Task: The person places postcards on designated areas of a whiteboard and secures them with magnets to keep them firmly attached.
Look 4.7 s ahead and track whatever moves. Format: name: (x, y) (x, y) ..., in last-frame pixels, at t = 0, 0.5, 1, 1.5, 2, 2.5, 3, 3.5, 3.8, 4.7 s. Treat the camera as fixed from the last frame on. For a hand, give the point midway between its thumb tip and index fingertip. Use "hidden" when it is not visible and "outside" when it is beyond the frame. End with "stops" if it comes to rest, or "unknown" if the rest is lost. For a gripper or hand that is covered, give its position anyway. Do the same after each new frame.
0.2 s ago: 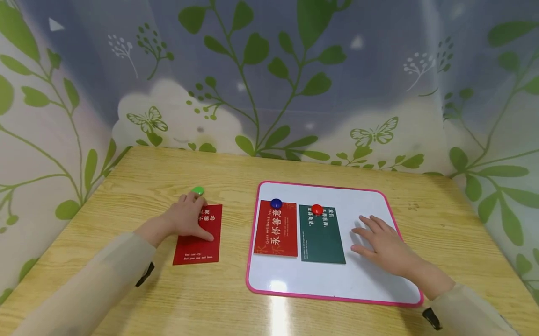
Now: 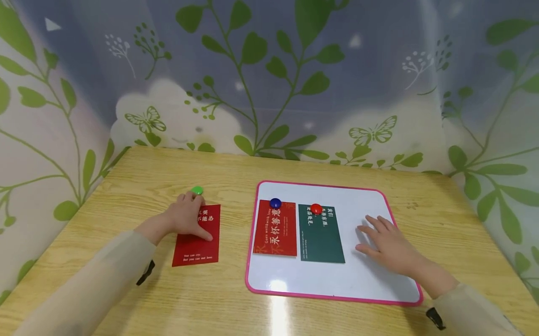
dark red postcard with white text: (197, 237) (197, 237) (198, 236) (198, 236) (198, 234) (203, 227) (238, 215) (290, 211) (314, 215) (356, 229)
left hand: (212, 218) (211, 217) (210, 209) (206, 205) (205, 198) (206, 192) (236, 179) (284, 176) (306, 179) (337, 191)
right hand: (352, 235) (367, 237) (367, 237) (369, 239) (371, 239) (374, 240) stops

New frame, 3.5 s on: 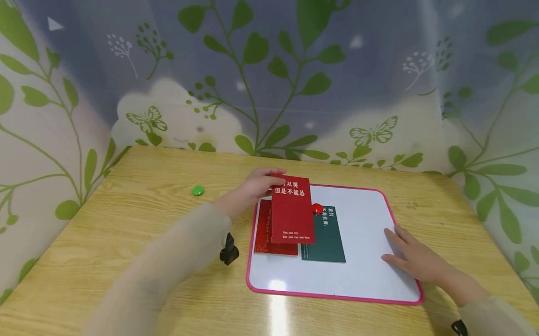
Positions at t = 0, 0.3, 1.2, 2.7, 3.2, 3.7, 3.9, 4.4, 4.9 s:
dark red postcard with white text: (292, 210) (315, 214) (353, 229) (357, 239) (361, 235) stops
left hand: (285, 175) (307, 179) (338, 190) (272, 170) (263, 171) (248, 167) (241, 165) (227, 162) (209, 168)
right hand: (377, 242) (377, 242) (377, 241) (352, 249) (356, 244) (361, 247) stops

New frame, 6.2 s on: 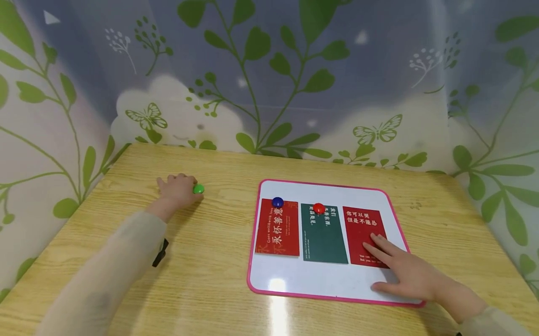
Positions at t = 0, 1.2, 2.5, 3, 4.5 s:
green round magnet: (199, 189) (207, 190) (264, 188) (299, 190) (361, 208)
left hand: (203, 188) (211, 189) (265, 188) (296, 189) (357, 205)

